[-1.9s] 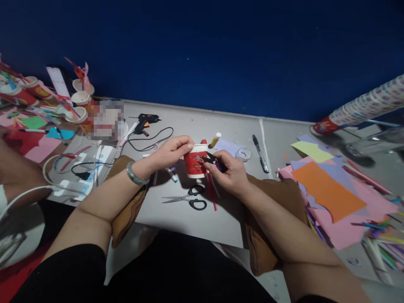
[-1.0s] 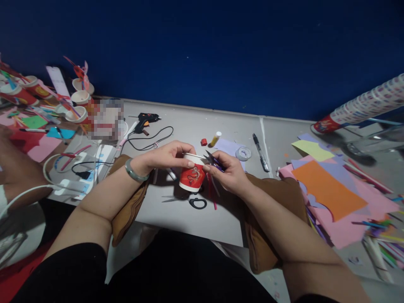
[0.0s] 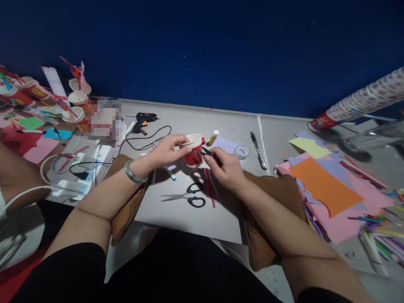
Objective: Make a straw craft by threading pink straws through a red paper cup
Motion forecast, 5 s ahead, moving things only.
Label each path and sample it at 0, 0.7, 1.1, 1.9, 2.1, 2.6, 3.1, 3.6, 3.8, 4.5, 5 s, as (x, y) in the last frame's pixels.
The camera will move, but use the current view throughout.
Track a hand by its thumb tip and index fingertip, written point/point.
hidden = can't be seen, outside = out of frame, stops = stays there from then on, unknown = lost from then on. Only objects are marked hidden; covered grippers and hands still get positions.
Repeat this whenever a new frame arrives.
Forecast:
small purple thread snips: (211, 156) (204, 159) (202, 159) (203, 158) (204, 157) (205, 156) stops
left hand: (193, 149)/(188, 151) (193, 152)/(191, 156) (194, 155)/(192, 160) (194, 153)/(189, 155) (195, 153)/(190, 154) (195, 152)/(190, 152) (195, 151)/(188, 151) (196, 152)/(190, 153) (197, 153)/(190, 154) (197, 151)/(191, 153) (196, 153)/(189, 157)

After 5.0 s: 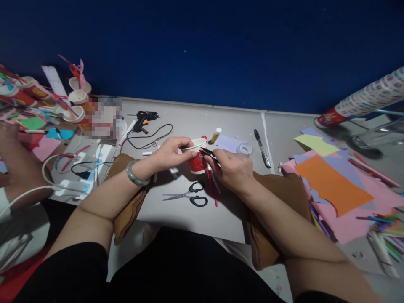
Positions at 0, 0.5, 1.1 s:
red paper cup: (198, 157) (197, 162) (194, 164)
small purple thread snips: (208, 153) (207, 154) (224, 153)
right hand: (206, 156)/(214, 159) (206, 157)/(215, 161) (205, 160)/(216, 151)

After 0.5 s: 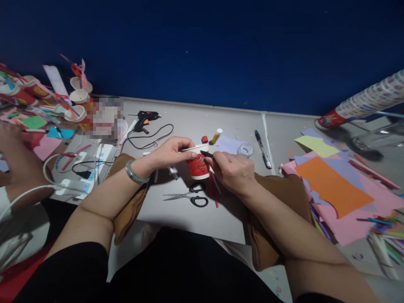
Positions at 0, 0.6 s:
small purple thread snips: (208, 155) (225, 154)
right hand: (207, 157)/(215, 162) (206, 160)/(217, 151)

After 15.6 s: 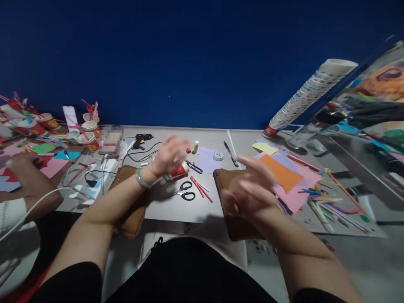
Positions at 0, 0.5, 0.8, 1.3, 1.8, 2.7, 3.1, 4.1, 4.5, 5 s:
red paper cup: (179, 172) (179, 172) (183, 171) (182, 164) (183, 157) (180, 154) (181, 152) (186, 158) (190, 167) (186, 158)
small purple thread snips: (195, 167) (195, 167) (192, 167) (195, 171) (192, 168) (192, 171) (193, 164) (203, 156) (204, 153) (200, 154)
left hand: (188, 155)/(191, 150) (185, 165)/(184, 150) (185, 181)/(188, 156) (185, 168)/(185, 150) (183, 163)/(184, 143) (186, 156)/(179, 140) (186, 157)/(177, 137) (193, 163)/(188, 145) (188, 157)/(184, 158) (185, 150)/(184, 152)
right hand: (209, 166)/(211, 162) (195, 158)/(193, 158) (193, 164)/(192, 163) (193, 164)/(192, 164) (192, 162)/(192, 164) (192, 168)/(195, 169) (195, 167)/(194, 167) (193, 155)/(195, 157) (197, 153)/(197, 156) (197, 154)/(194, 151)

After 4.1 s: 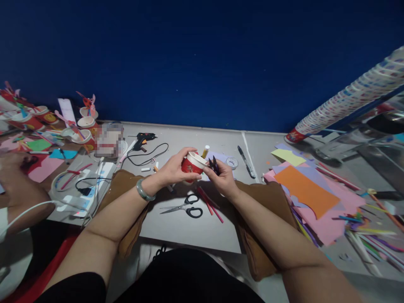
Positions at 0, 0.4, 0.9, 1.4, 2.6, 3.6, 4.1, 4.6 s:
red paper cup: (193, 166) (197, 178) (192, 166) (192, 167) (191, 166) (193, 166) (192, 162) (194, 165)
small purple thread snips: (214, 165) (215, 162) (209, 163) (204, 170) stops
left hand: (202, 177)/(196, 152) (197, 171)/(191, 170) (192, 160)/(191, 161) (193, 161)/(189, 164) (193, 162)/(189, 164) (193, 163)/(190, 165) (191, 158)/(188, 160) (193, 162)/(189, 165)
right hand: (203, 167)/(205, 167) (208, 165)/(206, 166) (207, 165)/(203, 160) (199, 172)/(198, 167) (199, 168)/(198, 173) (199, 167)/(202, 175) (198, 168)/(198, 173) (198, 171)/(198, 171)

